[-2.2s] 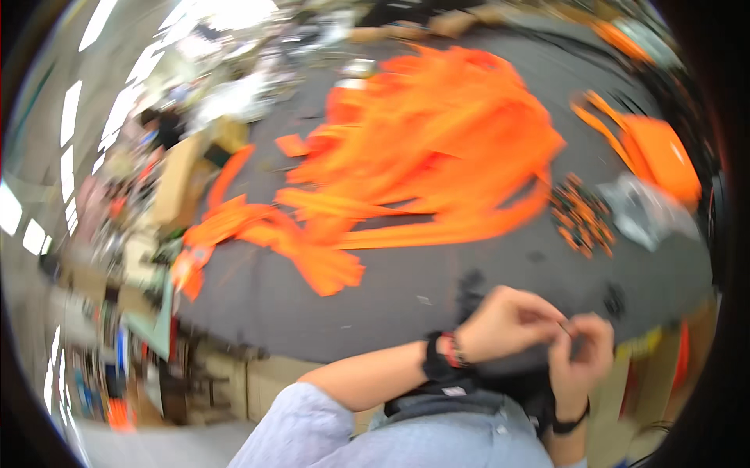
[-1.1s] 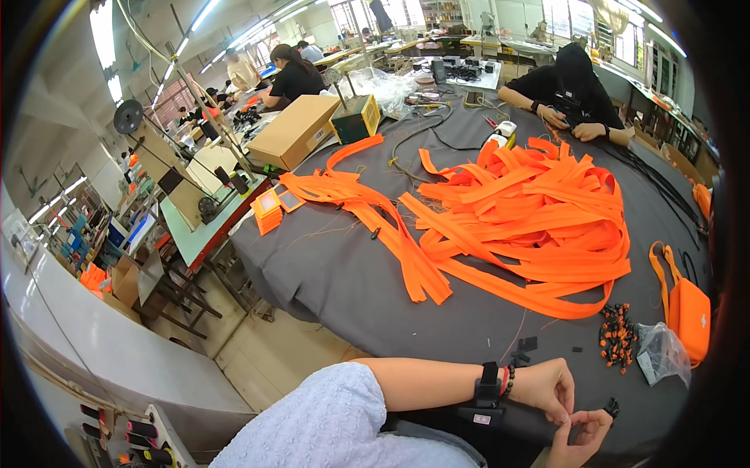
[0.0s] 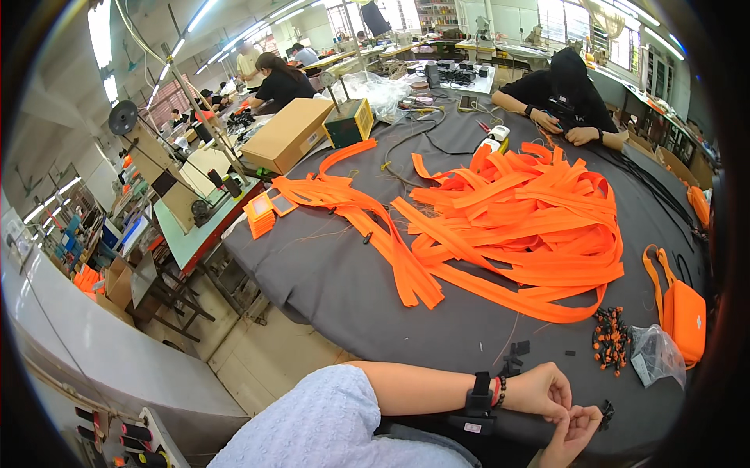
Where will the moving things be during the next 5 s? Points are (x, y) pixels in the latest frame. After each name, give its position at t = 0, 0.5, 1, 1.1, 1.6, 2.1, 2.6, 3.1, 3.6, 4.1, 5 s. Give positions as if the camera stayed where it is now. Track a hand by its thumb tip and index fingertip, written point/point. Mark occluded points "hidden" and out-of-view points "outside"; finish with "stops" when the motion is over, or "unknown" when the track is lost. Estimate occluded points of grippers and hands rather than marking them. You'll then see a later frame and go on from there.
left hand: (562, 413)/(561, 411) (559, 417)/(557, 414) (562, 409)/(559, 409) (560, 409)/(558, 408) (558, 415)/(555, 413) (559, 408)/(555, 408) (560, 407)/(554, 413) (561, 409)/(555, 414) (558, 407)/(551, 410) (546, 406)/(544, 407) (506, 378)/(512, 368)
right hand: (565, 415)/(583, 407) (560, 417)/(580, 406) (562, 415)/(585, 401) (563, 415)/(586, 401) (560, 417)/(579, 405) (559, 413)/(564, 404) (557, 415)/(561, 407) (556, 418)/(561, 410) (555, 414)/(558, 409) (553, 419)/(559, 410) (582, 390)/(590, 381)

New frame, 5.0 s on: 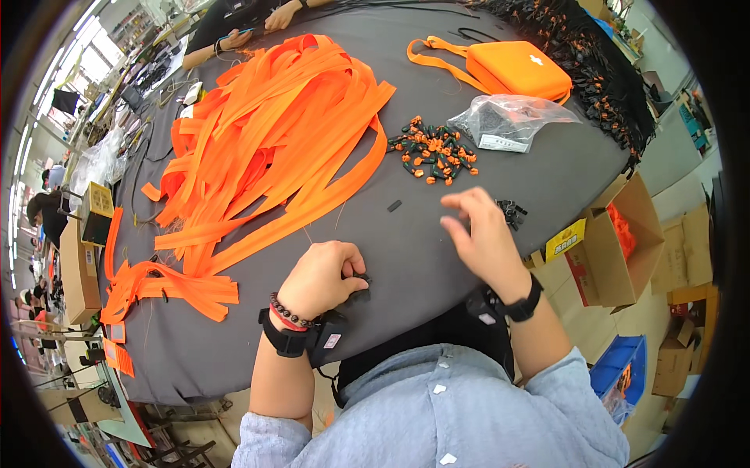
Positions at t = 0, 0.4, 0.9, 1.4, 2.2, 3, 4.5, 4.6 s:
clear plastic bag of metal rings: (506, 123) (503, 123) (488, 127) (477, 120) (480, 120) (500, 114) stops
handful of small metal rings: hidden hidden hidden hidden hidden (537, 92) (410, 238) (410, 238)
left hand: (362, 285)/(357, 271) (377, 274)/(368, 266) (387, 270)/(378, 265) (391, 270)/(380, 266) (392, 271)/(380, 267) (374, 268)/(367, 263) (368, 287)/(367, 275) (365, 286)/(364, 273)
right hand: (451, 222)/(450, 207) (539, 112)/(532, 109) (492, 124)/(495, 121) (481, 136)/(471, 119) (488, 113)/(486, 104) (527, 93)/(521, 95) (423, 274)/(419, 267) (431, 270)/(426, 262)

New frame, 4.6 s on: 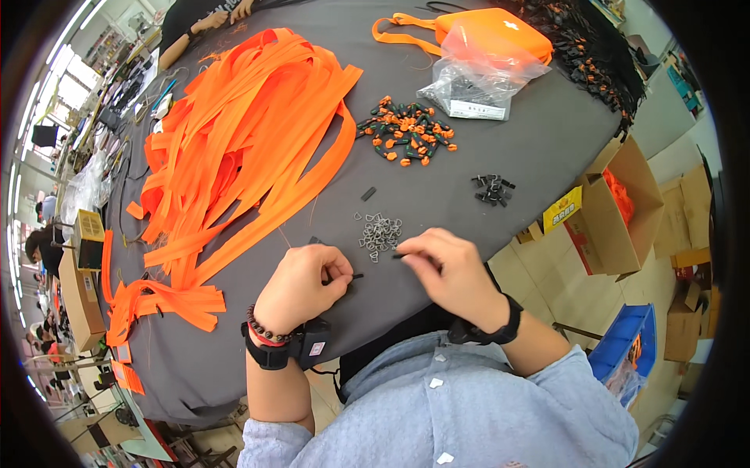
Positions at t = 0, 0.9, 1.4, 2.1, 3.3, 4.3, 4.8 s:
left hand: (346, 281)/(344, 268) (368, 232)/(372, 233) (374, 242)/(382, 233) (378, 244)/(392, 233) (390, 254)/(394, 243) (386, 249)/(392, 243) (390, 251)/(396, 257)
right hand: (413, 258)/(407, 251) (412, 252)/(403, 244) (413, 250)/(405, 241) (406, 249)/(402, 243) (402, 255)/(401, 252) (401, 252)/(401, 252) (398, 269)/(397, 251)

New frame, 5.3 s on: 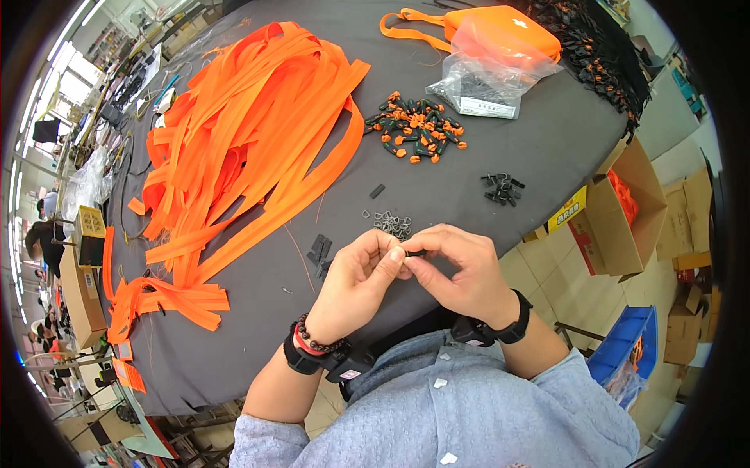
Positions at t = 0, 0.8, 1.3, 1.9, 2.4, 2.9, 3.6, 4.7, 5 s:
small black pull tab: (411, 253) (412, 254) (412, 262) (411, 260) (434, 233) hidden hidden hidden hidden
left hand: (401, 252)/(405, 256) (399, 247)/(405, 255) (396, 252)/(408, 267) (395, 250)/(410, 262) (386, 242)/(390, 243) (362, 277)/(356, 263) (363, 242)/(363, 232) (379, 229)/(381, 222) (383, 237)/(390, 228)
right hand: (412, 265)/(410, 249) (414, 265)/(414, 247) (412, 272)/(412, 254) (413, 270)/(413, 253) (442, 239)/(444, 226) (455, 227)/(456, 218) (426, 241)/(421, 229) (426, 251)/(421, 232) (423, 249)/(420, 240)

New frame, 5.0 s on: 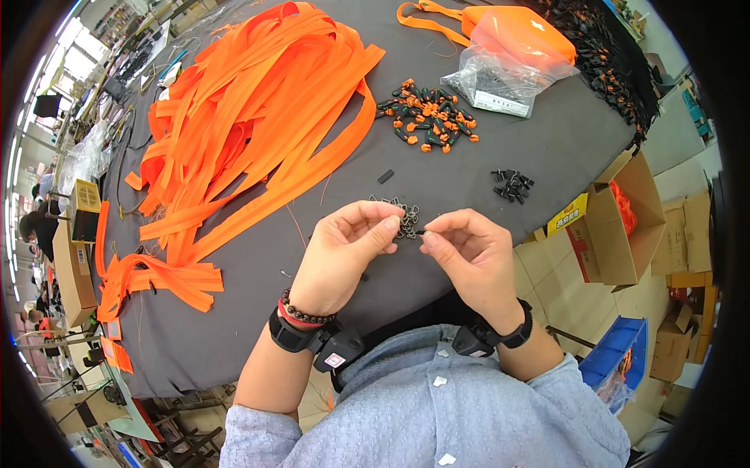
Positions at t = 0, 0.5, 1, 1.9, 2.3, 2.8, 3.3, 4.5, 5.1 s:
small black pull tab: (421, 233) (410, 229) hidden hidden (416, 244) (416, 250) (424, 263) (421, 260) (424, 250)
left hand: (390, 223)/(398, 215) (396, 222)/(406, 216) (375, 225)/(379, 219) (367, 227)/(376, 224) (406, 244)/(409, 240) (409, 251)/(406, 250) (414, 259)/(418, 266) (414, 256)/(418, 263) (413, 252)/(417, 251)
right hand: (430, 239)/(428, 229) (418, 235)/(414, 230) (378, 231)/(382, 228) (374, 235)/(380, 227) (425, 249)/(420, 247) (423, 258)/(427, 244) (429, 268)/(429, 256) (425, 269)/(430, 256) (432, 259)/(440, 243)

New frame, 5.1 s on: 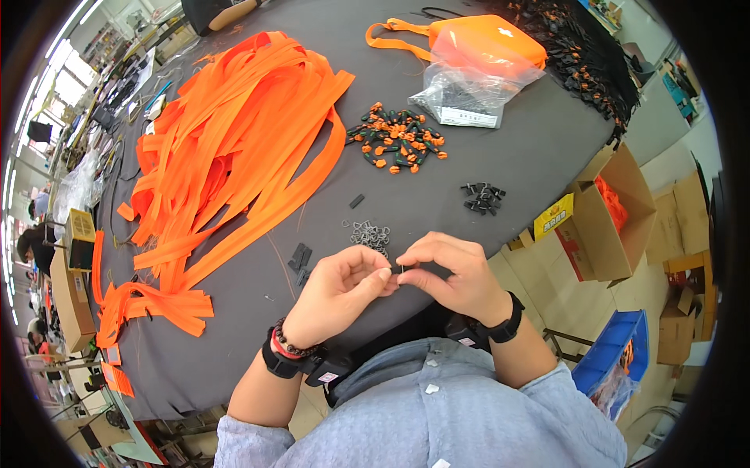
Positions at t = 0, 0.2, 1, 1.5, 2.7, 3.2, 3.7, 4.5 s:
small black pull tab: (396, 269) (473, 198) hidden hidden hidden hidden hidden hidden
small black pull tab: hidden hidden (370, 265) (403, 243) (405, 252) (403, 250) (402, 254) (395, 261)
left hand: (385, 272)/(390, 270) (335, 244)/(335, 236) (362, 278)/(357, 268) (345, 226)/(343, 214) (361, 237)/(351, 233) (380, 262)/(385, 249) (376, 259)/(377, 255) (383, 265)/(394, 253)
right hand: (405, 277)/(411, 261) (481, 201)/(488, 193) (385, 280)/(378, 261) (410, 250)/(406, 239) (417, 268)/(415, 252) (414, 264)/(412, 246) (413, 261)/(409, 247) (408, 264)/(407, 257)

